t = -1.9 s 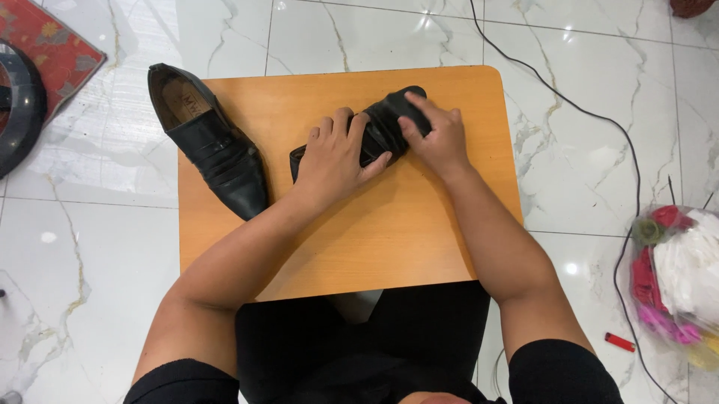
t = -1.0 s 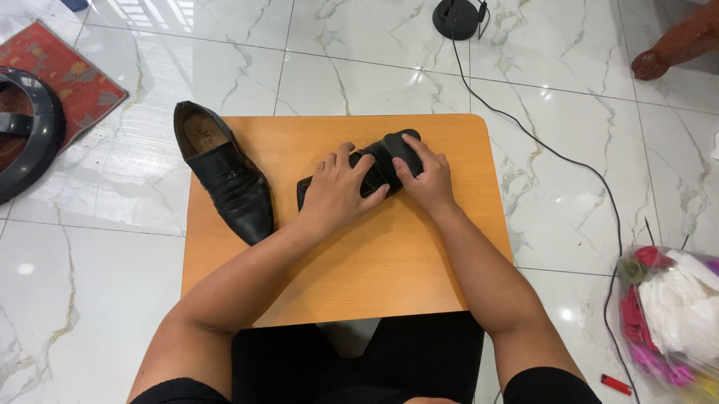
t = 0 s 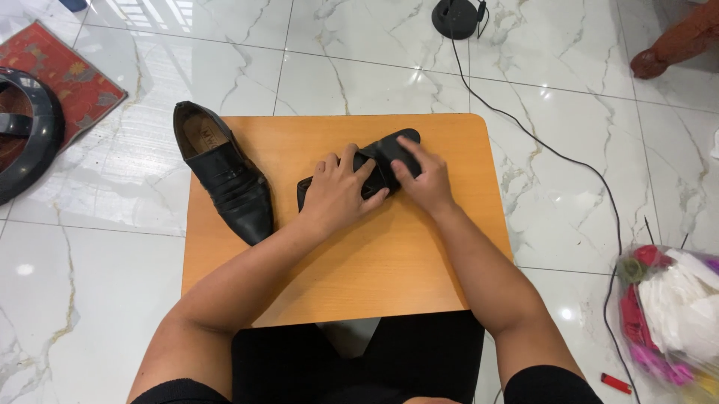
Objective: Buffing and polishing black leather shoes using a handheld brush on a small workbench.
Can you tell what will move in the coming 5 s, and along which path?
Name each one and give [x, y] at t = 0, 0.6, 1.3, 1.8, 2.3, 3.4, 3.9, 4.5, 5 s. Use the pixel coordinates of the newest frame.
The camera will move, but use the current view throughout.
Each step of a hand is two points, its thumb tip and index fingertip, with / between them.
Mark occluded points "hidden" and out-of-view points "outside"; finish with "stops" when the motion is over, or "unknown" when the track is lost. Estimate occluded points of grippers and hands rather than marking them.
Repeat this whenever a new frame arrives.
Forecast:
black shoe brush: [401, 157] [414, 143] [409, 144] [395, 161] [409, 149] [418, 157] [417, 154] [410, 156] [430, 146]
black leather shoe: [362, 171] [366, 171] [361, 174] [356, 174] [361, 171] [366, 179] [367, 181] [373, 163] [381, 168]
left hand: [387, 191]/[369, 164] [385, 191]/[366, 163] [380, 191]/[361, 163] [377, 193]/[355, 165] [383, 191]/[356, 158] [381, 204]/[371, 167] [371, 219]/[347, 146] [359, 205]/[347, 190] [368, 200]/[346, 195]
right hand: [393, 162]/[397, 139] [410, 144]/[414, 127] [407, 146]/[409, 131] [393, 168]/[392, 148] [401, 156]/[407, 135] [415, 159]/[419, 150] [414, 155]/[418, 147] [405, 168]/[416, 147] [426, 152]/[435, 141]

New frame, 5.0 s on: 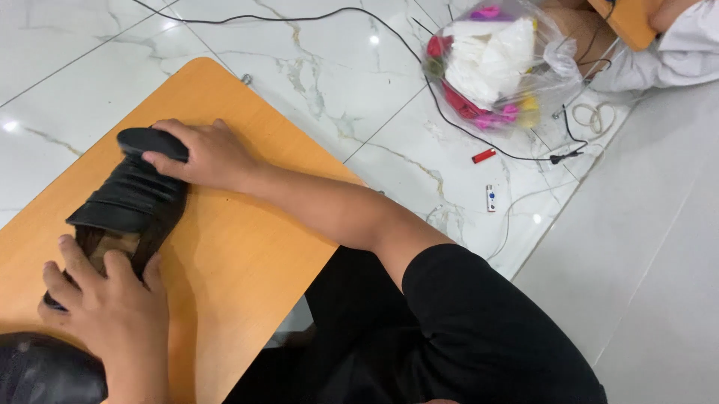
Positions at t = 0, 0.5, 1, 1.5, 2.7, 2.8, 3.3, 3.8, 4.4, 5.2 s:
black shoe brush: [152, 144] [131, 202] [131, 201] [129, 158] [135, 162] [147, 124] [117, 197] [116, 239] [153, 138] [157, 151]
black leather shoe: [124, 213] [121, 219] [118, 218] [89, 226] [99, 218] [103, 215] [93, 219] [97, 213] [109, 207] [110, 215]
left hand: [150, 251]/[116, 274] [162, 258]/[118, 267] [163, 220]/[120, 263] [128, 255]/[73, 260] [135, 255]/[114, 267] [139, 248]/[110, 264] [135, 249]/[117, 269] [134, 252]/[118, 274] [145, 241]/[117, 277] [141, 245]/[109, 270]
right hand: [148, 157]/[156, 130] [142, 224]/[111, 180] [139, 224]/[108, 184] [128, 170]/[99, 142] [149, 172]/[121, 150] [142, 135]/[139, 103] [130, 210]/[100, 180] [133, 253]/[92, 226] [136, 142]/[155, 140] [142, 158]/[149, 149]

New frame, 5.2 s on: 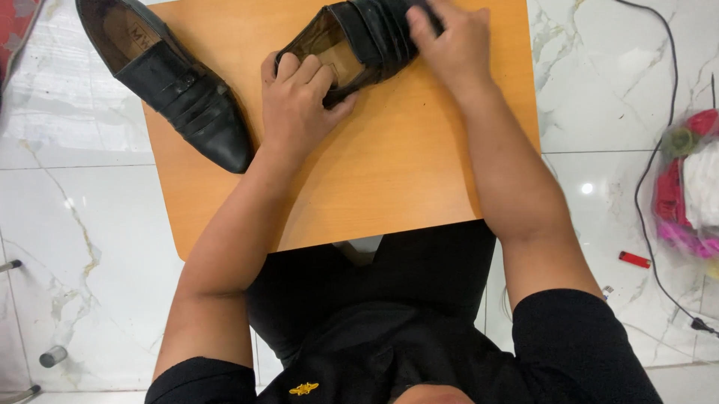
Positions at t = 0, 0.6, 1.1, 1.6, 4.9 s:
black shoe brush: [425, 16] [395, 20] [366, 45] [358, 60] [385, 39]
black leather shoe: [359, 43] [352, 41] [348, 37] [347, 35] [345, 47]
left hand: [353, 87]/[323, 87] [350, 82]/[320, 83] [348, 85]/[317, 84] [348, 90]/[318, 81] outside/[395, 400]
right hand: [412, 13]/[417, 8] [391, 37]/outside [368, 71]/[368, 23] [353, 86]/[352, 37] [380, 62]/[386, 13]

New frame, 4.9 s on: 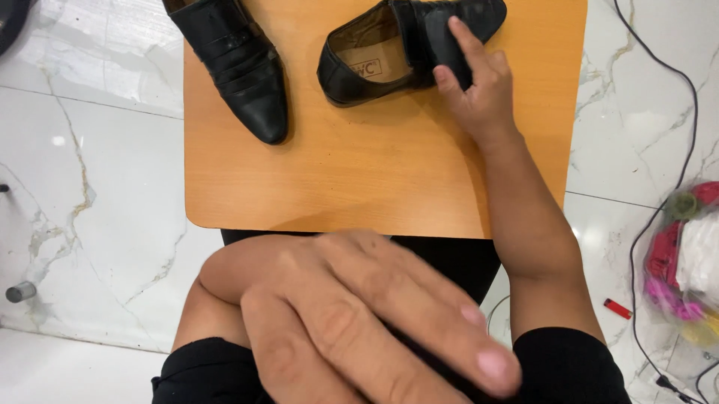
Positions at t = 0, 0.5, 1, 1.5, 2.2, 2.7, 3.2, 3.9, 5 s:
black shoe brush: [447, 48] [431, 60] [425, 54] [415, 71] [517, 3] [507, 7] [449, 40] [515, 33] [448, 54]
black leather shoe: [407, 47] [407, 47] [411, 45] [417, 37] [422, 46] [421, 46] [417, 45] [422, 51] [415, 52]
left hand: outside/[461, 399] [415, 93]/outside [406, 79]/[381, 32] [416, 83]/[386, 38] [418, 88]/[386, 33] [413, 90]/[384, 29] [412, 94]/[385, 32] [410, 94]/[383, 33] [414, 90]/[386, 38]
right hand: [437, 70]/[455, 23] [427, 80]/[443, 33] [417, 74]/[437, 21] [403, 95]/[421, 38] [514, 6]/outside [501, 11]/outside [439, 54]/[454, 14] [505, 15]/[509, 45] [434, 66]/[458, 28]

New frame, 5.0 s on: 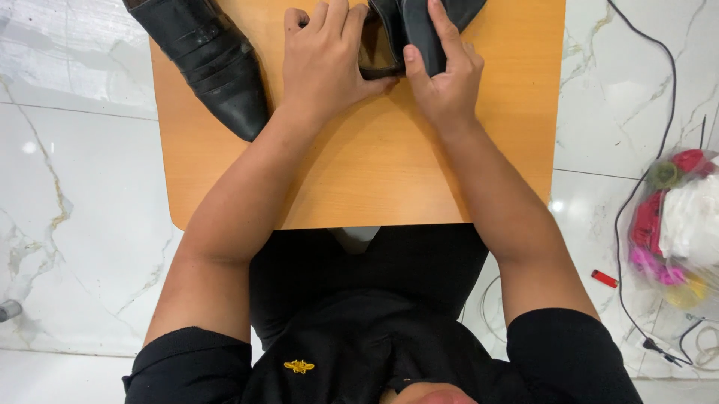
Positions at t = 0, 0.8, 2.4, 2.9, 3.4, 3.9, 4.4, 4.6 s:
black shoe brush: [424, 34] [436, 36] [447, 73] [432, 103] [451, 83] [432, 84] [480, 47] [422, 92]
black leather shoe: [390, 34] [381, 51] [397, 80] stops
left hand: [391, 74]/[357, 21] [383, 93]/[340, 61] [394, 123]/[360, 71] unknown
right hand: [410, 48]/[433, 5] [424, 49]/[448, 23] [437, 74]/[454, 45] [419, 97]/[432, 106] [442, 74]/[451, 73] [432, 96]/[433, 59] [462, 57]/[481, 25] [416, 98]/[427, 60]

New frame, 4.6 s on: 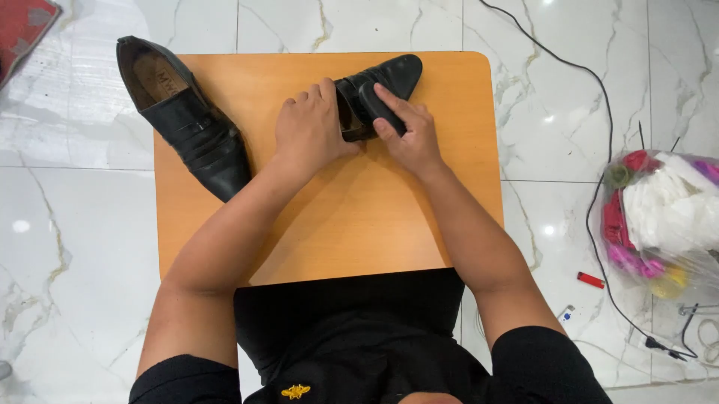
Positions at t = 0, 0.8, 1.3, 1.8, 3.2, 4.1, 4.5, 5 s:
black shoe brush: [381, 108] [402, 79] [406, 77] [374, 116] [393, 84] [374, 111] [368, 119] [402, 77]
right hand: [377, 113]/[381, 83] [396, 93]/[399, 66] [396, 90]/[404, 61] [377, 121]/[375, 89] [392, 93]/[399, 65] [375, 120]/[373, 88] [368, 125]/[368, 94] [397, 88]/[398, 62]

